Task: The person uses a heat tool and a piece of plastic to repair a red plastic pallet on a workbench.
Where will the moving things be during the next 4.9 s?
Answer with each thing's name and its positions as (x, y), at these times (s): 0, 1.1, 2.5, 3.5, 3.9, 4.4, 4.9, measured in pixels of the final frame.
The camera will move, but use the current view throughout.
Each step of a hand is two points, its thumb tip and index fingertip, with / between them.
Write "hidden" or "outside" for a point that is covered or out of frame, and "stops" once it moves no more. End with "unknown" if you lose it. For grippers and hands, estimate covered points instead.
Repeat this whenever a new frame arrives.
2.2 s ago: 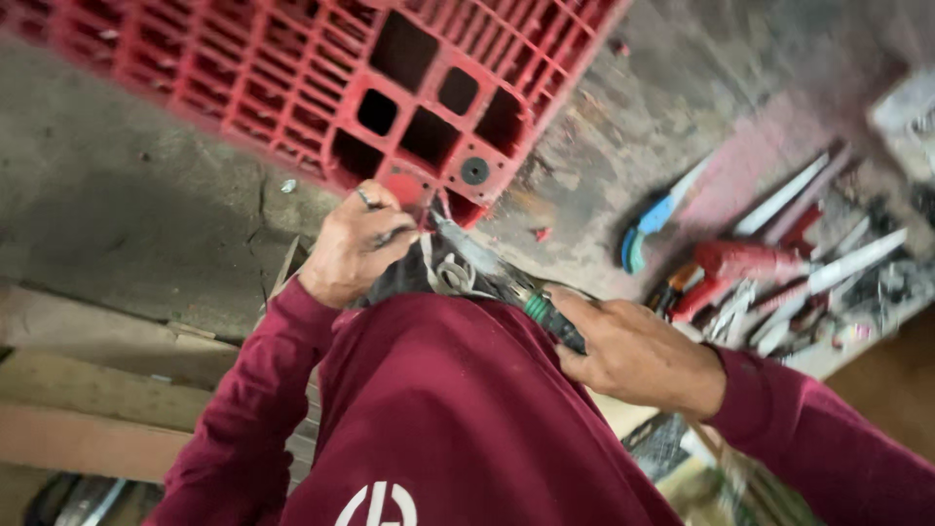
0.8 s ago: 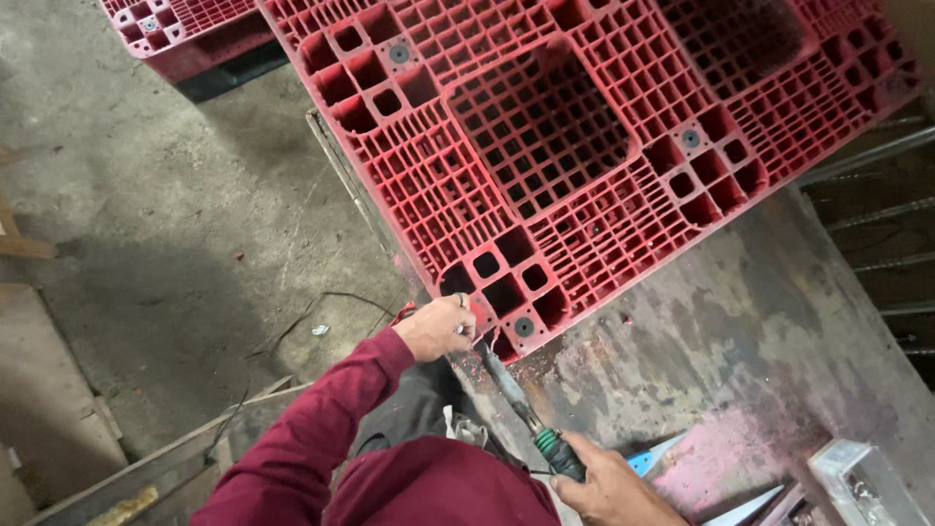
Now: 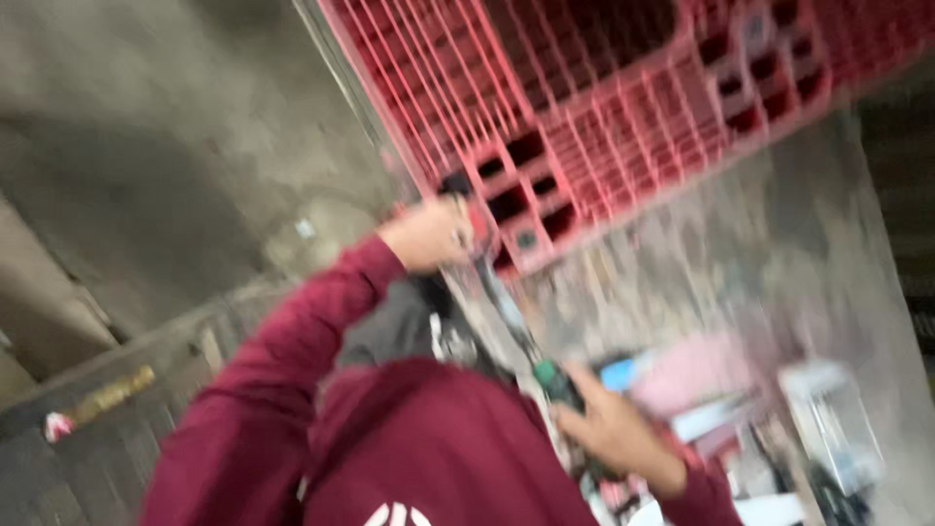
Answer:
soldering iron with green and black handle: (541, 368) (552, 364) (556, 347) (532, 347) (543, 340) (548, 339) (554, 335)
small metal pliers: (459, 237) (462, 254) stops
left hand: (458, 262)/(458, 259) (470, 270)/(470, 265) (472, 271)/(467, 265) (476, 262)/(479, 256) stops
right hand: (558, 409)/(556, 359) (568, 408)/(562, 365) (578, 386)/(560, 362) (538, 406)/(544, 390) (557, 382)/(553, 344) (563, 379)/(557, 351) (568, 370)/(550, 347)

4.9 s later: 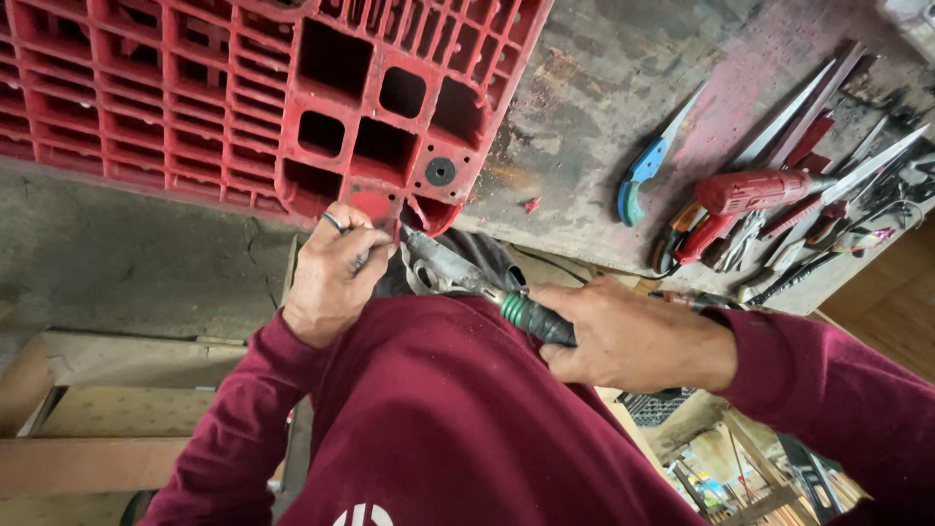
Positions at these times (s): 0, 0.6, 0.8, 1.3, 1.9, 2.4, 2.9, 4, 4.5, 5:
soldering iron with green and black handle: (511, 305) (512, 304) (512, 301) (515, 292) stops
right hand: (543, 355)/(517, 311) (551, 353)/(533, 310) (553, 347)/(529, 307) (560, 341)/(528, 303) (554, 339)/(512, 276) (548, 345)/(531, 309) (558, 334)/(525, 310) (567, 329)/(524, 277) (560, 335)/(543, 304) (569, 329)/(537, 295)

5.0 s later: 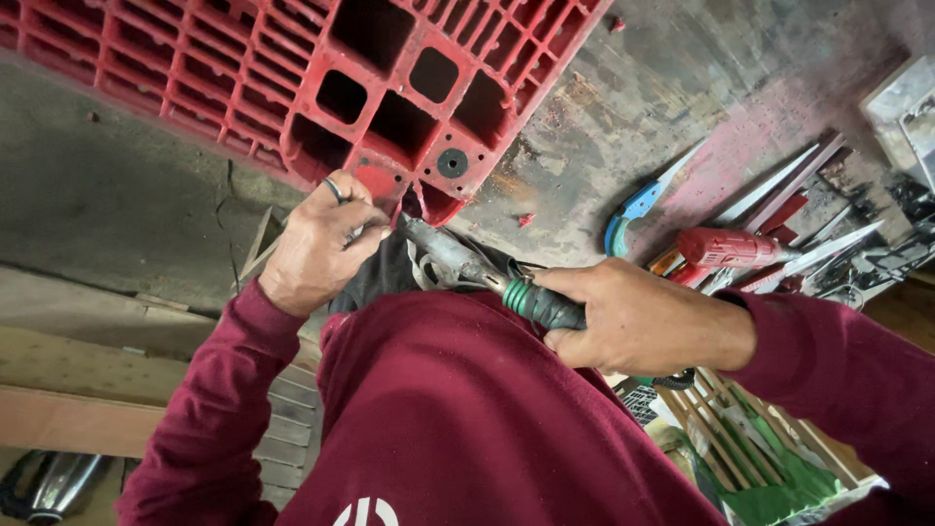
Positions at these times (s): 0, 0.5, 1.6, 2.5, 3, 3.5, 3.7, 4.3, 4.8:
soldering iron with green and black handle: (513, 292) (521, 299) (519, 297) (523, 283) (526, 288) (543, 291) (539, 296) (521, 306) (513, 314)
right hand: (560, 342)/(531, 303) (560, 351)/(521, 295) (552, 346)/(523, 295) (565, 323)/(525, 291) (566, 324)/(528, 290) (582, 336)/(540, 294) (570, 338)/(532, 295) (552, 352)/(523, 307) (535, 355)/(521, 294)

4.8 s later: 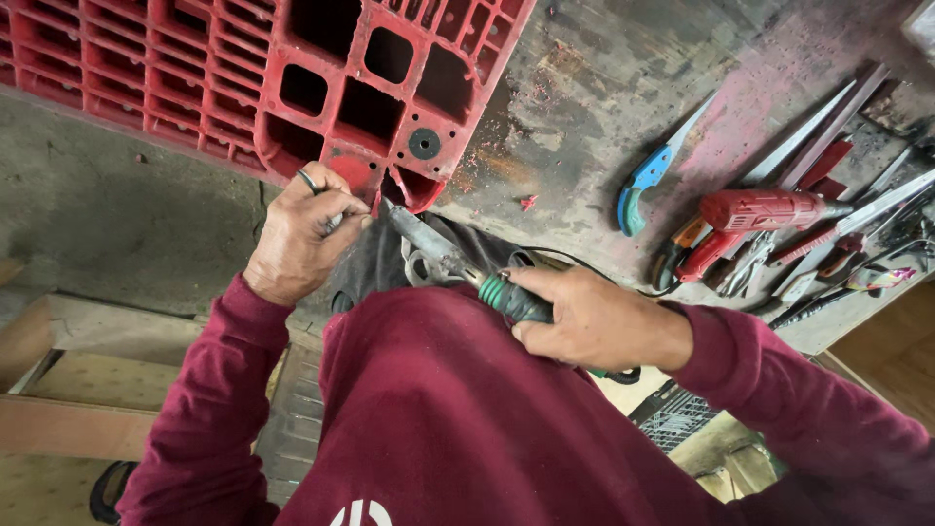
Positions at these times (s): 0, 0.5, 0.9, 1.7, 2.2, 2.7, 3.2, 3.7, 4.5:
soldering iron with green and black handle: (489, 288) (490, 285) (487, 282) (575, 278) (590, 298) (590, 289) (402, 331) (327, 354) (255, 284)
small metal pliers: (333, 222) (332, 222) (312, 224) (348, 209) hidden hidden hidden (376, 130) hidden
left hand: (363, 219)/(362, 215) (363, 221)/(360, 215) (301, 187)/(300, 182) (355, 218)/(344, 184) (409, 244)/(394, 203) (394, 235)/(393, 222) (400, 241)/(399, 208) (439, 86)/(434, 105) (405, 210)/(400, 217)
right hand: (515, 328)/(497, 266) (521, 331)/(500, 305) (522, 325)/(494, 297) (608, 341)/(581, 278) (604, 366)/(585, 308) (570, 350)/(560, 287) (358, 349)/(391, 319) (279, 361)/(314, 346) (221, 295)/(256, 293)

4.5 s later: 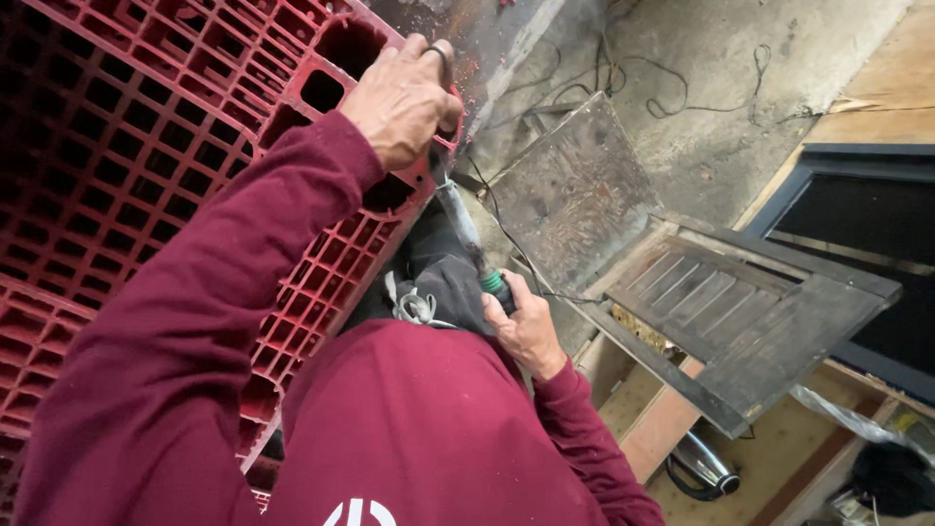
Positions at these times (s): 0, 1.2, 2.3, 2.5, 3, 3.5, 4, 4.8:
small metal pliers: hidden hidden hidden hidden hidden hidden (411, 70) (392, 152)
left hand: (439, 117)/(449, 126) (444, 126)/(444, 136) (438, 133)/(446, 137) (432, 127)/(448, 133) (439, 130)/(450, 135) (424, 158)/(445, 140) (414, 81)/(417, 69) (388, 161)/(389, 113)

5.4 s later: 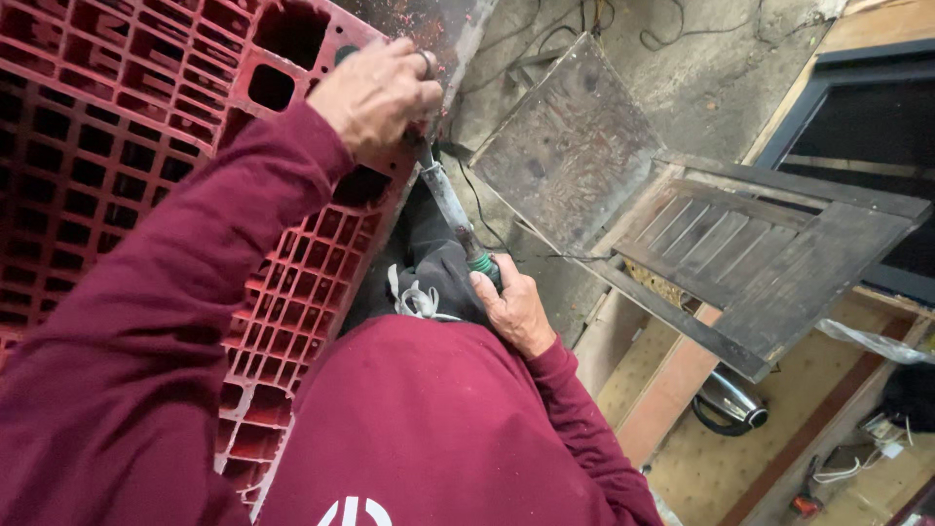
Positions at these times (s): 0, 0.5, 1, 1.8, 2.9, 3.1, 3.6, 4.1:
soldering iron with green and black handle: (475, 256) (471, 253) (468, 255) (486, 259) (507, 279) (490, 266) (481, 246) (482, 242)
left hand: (414, 99)/(420, 100) (405, 103)/(413, 108) (403, 106)/(424, 104) (408, 104)/(424, 101) (402, 107)/(416, 106) (406, 90)/(420, 93) (417, 119)/(414, 101) (415, 107)/(418, 103)
right hand: (476, 275)/(483, 259) (473, 274)/(479, 260) (467, 275)/(477, 260) (487, 280)/(497, 266) (522, 323)/(505, 310) (512, 294)/(481, 304) (506, 286)/(477, 286) (513, 284)/(480, 285)

